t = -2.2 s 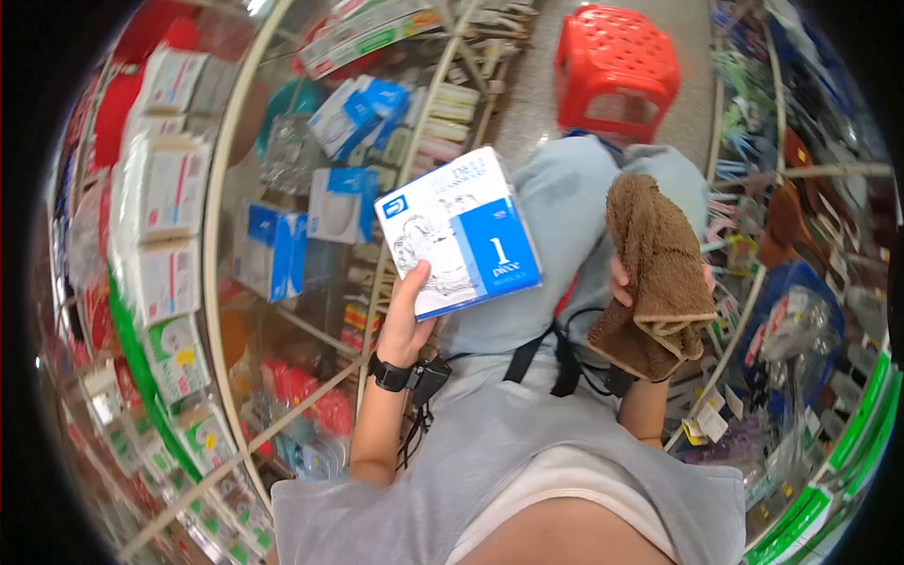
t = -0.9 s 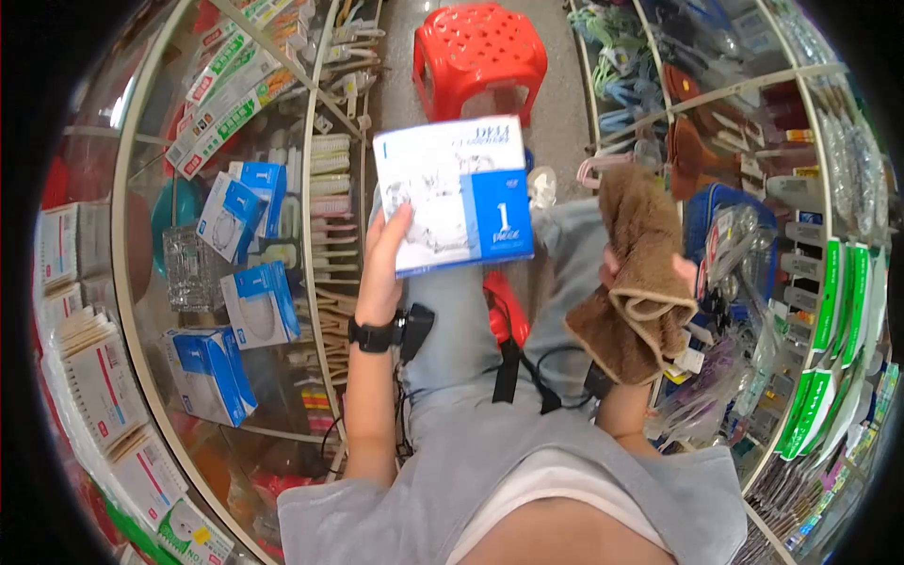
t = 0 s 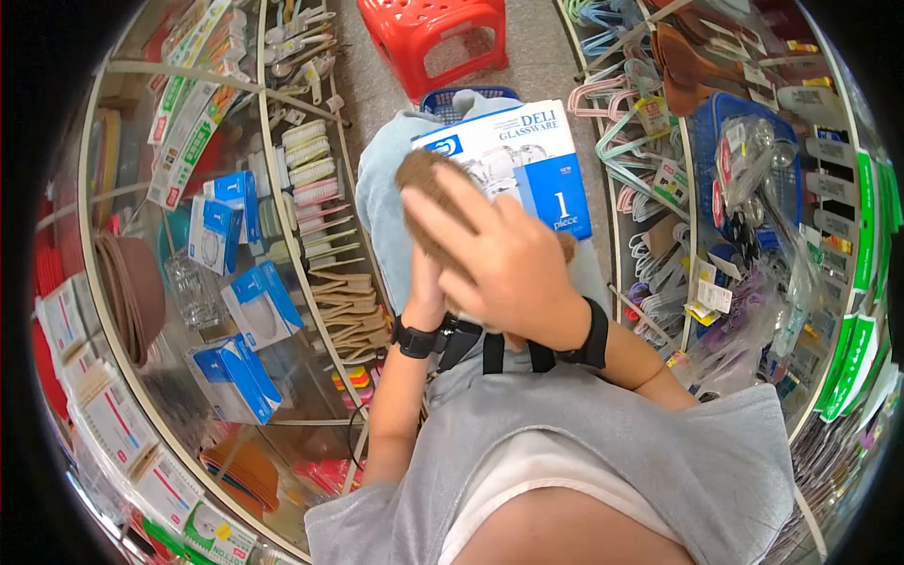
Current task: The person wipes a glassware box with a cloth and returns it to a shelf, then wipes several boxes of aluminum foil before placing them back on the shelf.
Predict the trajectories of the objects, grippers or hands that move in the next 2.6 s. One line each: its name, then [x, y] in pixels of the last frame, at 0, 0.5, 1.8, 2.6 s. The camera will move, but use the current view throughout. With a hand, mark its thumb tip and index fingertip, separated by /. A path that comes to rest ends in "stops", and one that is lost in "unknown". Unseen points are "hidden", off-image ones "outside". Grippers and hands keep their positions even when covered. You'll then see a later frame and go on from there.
brown cloth: [435, 205] [496, 160] [514, 213] [585, 193]
white and dark blue Deli glassware box: [511, 177] [481, 182] [626, 203] [508, 198]
left hand: [429, 215]/[450, 184] [430, 205]/[457, 184] [597, 436]/[689, 387] [439, 267]/[369, 142]
right hand: [455, 266]/[422, 197] [508, 204]/[497, 124] [508, 237]/[517, 168] [586, 185]/[618, 115]

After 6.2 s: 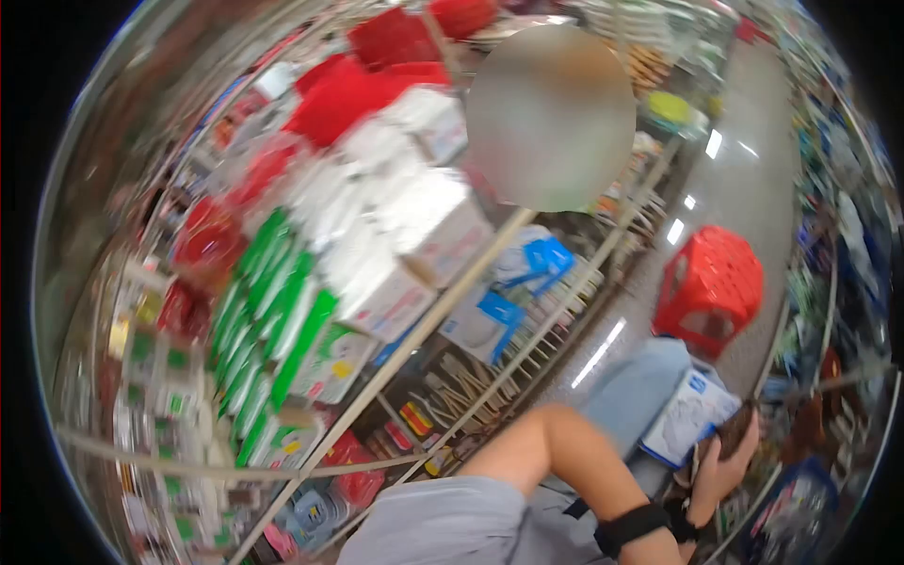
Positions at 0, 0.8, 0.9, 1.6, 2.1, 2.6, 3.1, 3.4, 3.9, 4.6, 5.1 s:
brown cloth: [733, 429] [699, 402] [700, 405] [746, 435] [729, 467] [754, 438] [744, 398] [741, 406] [724, 425] [732, 462] [738, 459]
white and dark blue Deli glassware box: [689, 418] [712, 424] [712, 424] [703, 422] [703, 420] [707, 425] [693, 415] [693, 417] [689, 425] [697, 437] [696, 442]
left hand: outside [688, 392]/[704, 373] [685, 391]/[701, 373] [691, 432]/[712, 385] [675, 461]/[717, 404] [672, 465]/[709, 405] [670, 464]/[705, 404] [671, 464]/[706, 406] [661, 469]/[694, 401] [668, 472]/[679, 394] [684, 433]/[674, 395]
right hand: [723, 444]/[755, 412] [662, 430]/[698, 392] [664, 437]/[700, 399] [748, 435]/[769, 406] [729, 474]/[747, 442] [750, 445]/[773, 418] [722, 412]/[749, 384] [729, 418]/[758, 389] [718, 435]/[741, 401] [743, 460]/[759, 436] [754, 450]/[760, 419]

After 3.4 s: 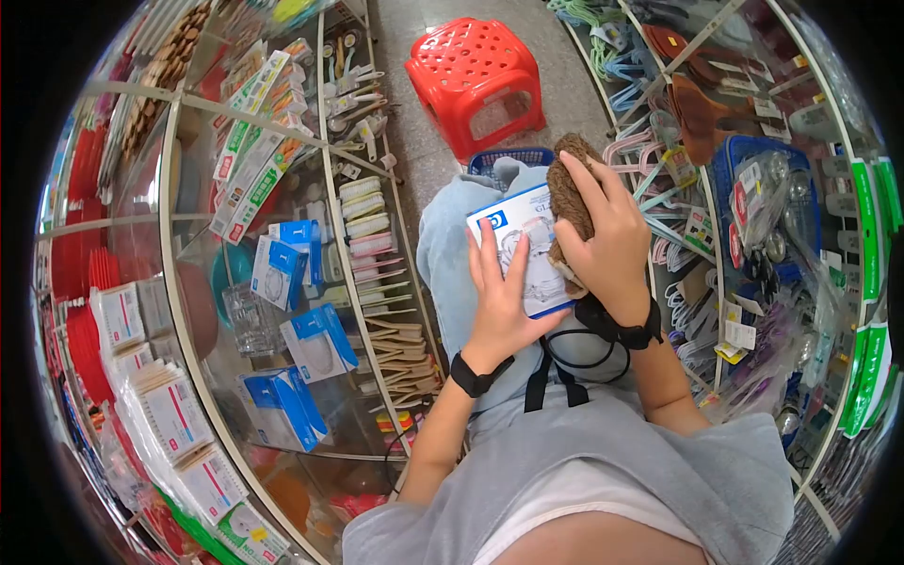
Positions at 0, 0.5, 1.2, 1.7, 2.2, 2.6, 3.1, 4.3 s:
brown cloth: [569, 195] [567, 238] [636, 236] [636, 240] [558, 290] [588, 250] stops
white and dark blue Deli glassware box: [530, 251] [536, 259] [560, 262] [559, 274] [334, 428] [354, 435] [365, 431] [371, 435]
left hand: [562, 309]/[526, 234] [555, 326]/[501, 247] [564, 326]/[483, 251] [527, 290]/[479, 259] [323, 460]/[319, 455] [340, 459]/[341, 455] [347, 440]/[352, 438] [294, 377]/[277, 398]
right hand: [569, 219]/[571, 157] [575, 252]/[560, 195] [646, 228]/[643, 183] [646, 222]/[620, 173] [561, 272]/[522, 215] [600, 231]/[577, 222] [610, 224]/[576, 227] [601, 228]/[569, 230]

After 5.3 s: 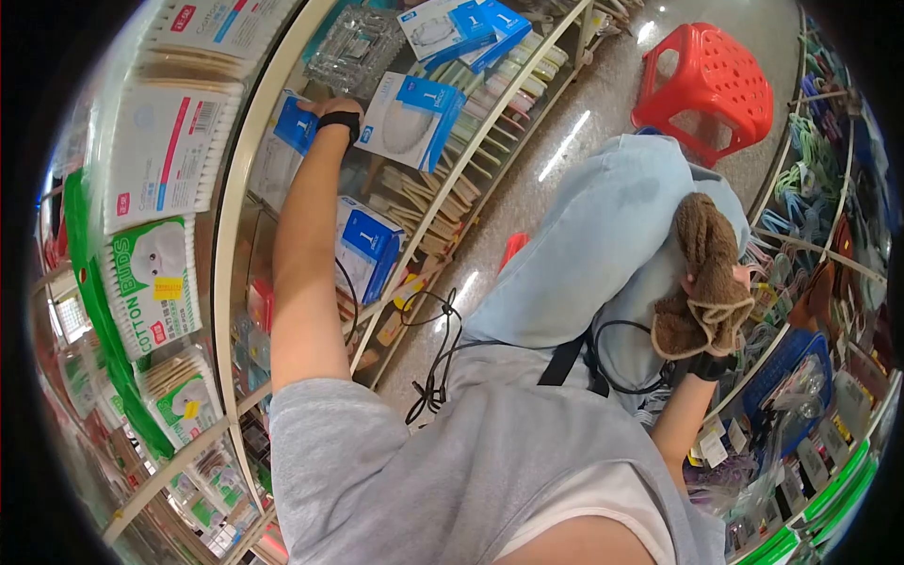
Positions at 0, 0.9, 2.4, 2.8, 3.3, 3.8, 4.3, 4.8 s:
brown cloth: [703, 280] [705, 281] [715, 291] [710, 292] [716, 299] [723, 310] [705, 319] [737, 310]
white and dark blue Deli glassware box: [362, 250] [362, 250] [359, 248] [335, 231] stops
white and light blue glassware box with round dish picture: [410, 120] [410, 120] [410, 120] [410, 120] [410, 120] [410, 122] [530, 180] [625, 263]
blue and white glassware box: [288, 148] [279, 169] [283, 181] stops
left hand: [355, 117]/[342, 106] [341, 136]/[323, 116] [383, 264]/[343, 195] [355, 245]/[324, 183] [420, 176]/[366, 113] [432, 143]/[383, 91] [539, 208]/[506, 127] [571, 331]/[596, 236]
right hand: [724, 274]/[704, 257] [727, 278]/[709, 256] [742, 286]/[711, 262] [736, 289]/[710, 265] [738, 297]/[716, 272] [747, 309]/[723, 279] [721, 327]/[729, 258] [729, 319]/[770, 280]

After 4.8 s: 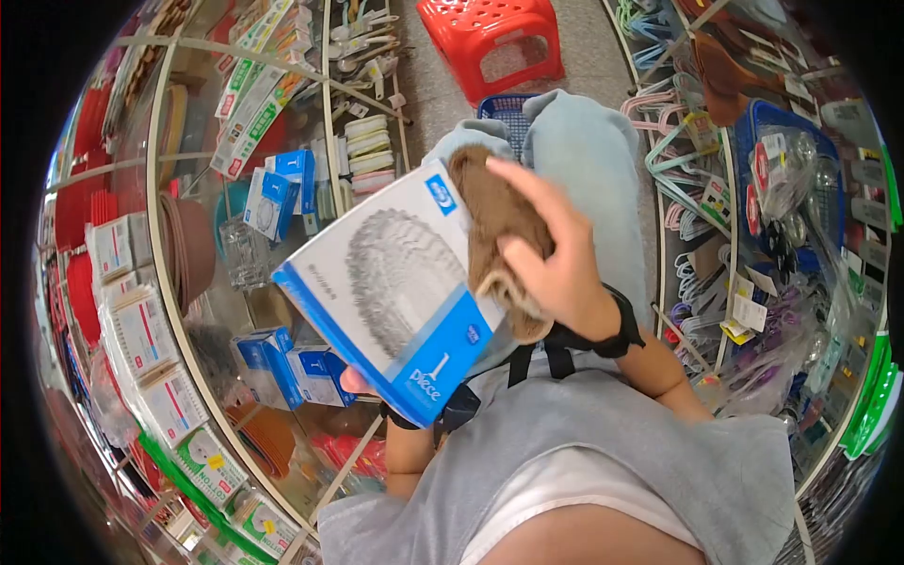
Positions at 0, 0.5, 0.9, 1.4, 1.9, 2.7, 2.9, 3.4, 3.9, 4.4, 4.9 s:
brown cloth: [497, 233] [493, 229] [580, 251] [631, 246] [658, 228] [597, 172] [598, 171] [598, 172] [593, 173] [487, 121] [516, 145]
white and light blue glassware box with round dish picture: [395, 290] [397, 294] [514, 322] [544, 279] [552, 165] [543, 164] [543, 164] [541, 161] [524, 164] [487, 177] [483, 183]
left hand: [347, 377]/[386, 282] [367, 389]/[400, 267] [497, 443]/[463, 276] [533, 377]/[530, 241] [535, 238]/[555, 130] [486, 452]/[328, 65] [486, 467]/[316, 71] [452, 503]/[240, 85] [325, 373]/[221, 151] [507, 254]/[424, 140] [511, 258]/[420, 149]
right hand: [512, 242]/[497, 173] [517, 249]/[492, 166] [612, 285]/[563, 209] [650, 293]/[624, 221] [668, 235]/[663, 169] [592, 209]/[602, 144] [594, 205]/[603, 141] [594, 202]/[603, 138] [600, 198]/[599, 136] [499, 181]/[471, 132] [530, 155]/[510, 95]

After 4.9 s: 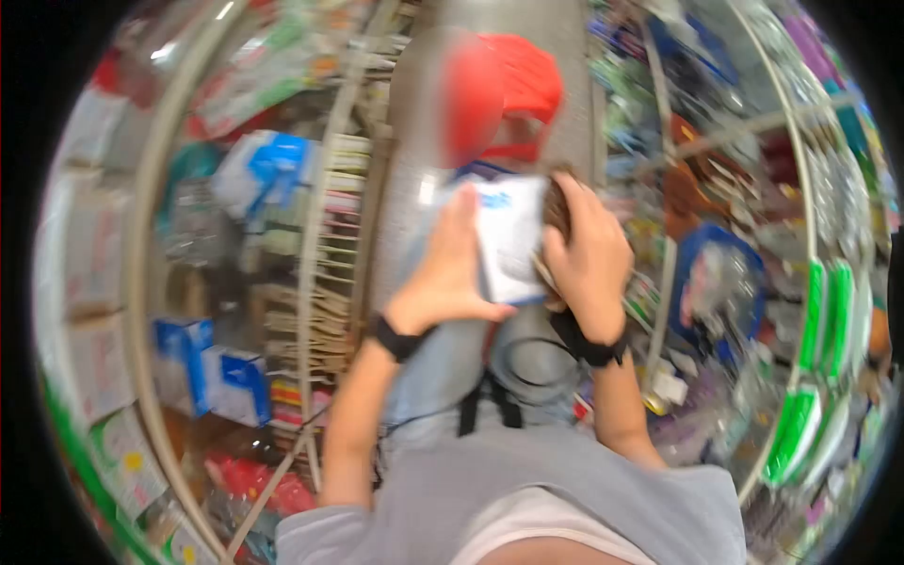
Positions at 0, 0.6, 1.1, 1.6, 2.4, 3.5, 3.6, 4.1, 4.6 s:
brown cloth: [555, 219] [598, 229] [593, 287] [602, 284] [472, 319] [241, 391] [243, 389] [256, 393] [246, 386]
white and light blue glassware box with round dish picture: [511, 240] [536, 247] [541, 249] [543, 237] [345, 303] [224, 403] [227, 397] [225, 394] [222, 391]
left hand: [507, 311]/[466, 191] [510, 323]/[481, 201] [519, 318]/[476, 219] [533, 312]/[480, 216] [371, 388]/[258, 319] [258, 420]/[240, 431] [263, 415]/[249, 425] [255, 414]/[245, 425] [252, 407]/[240, 414]
right hand: [560, 231]/[568, 180] [604, 244]/[610, 191] [607, 288]/[616, 224] [625, 262]/[613, 241] [484, 311]/[448, 251] [220, 392]/[226, 380] [229, 394]/[227, 374] [241, 394]/[231, 369] [236, 388]/[224, 362]

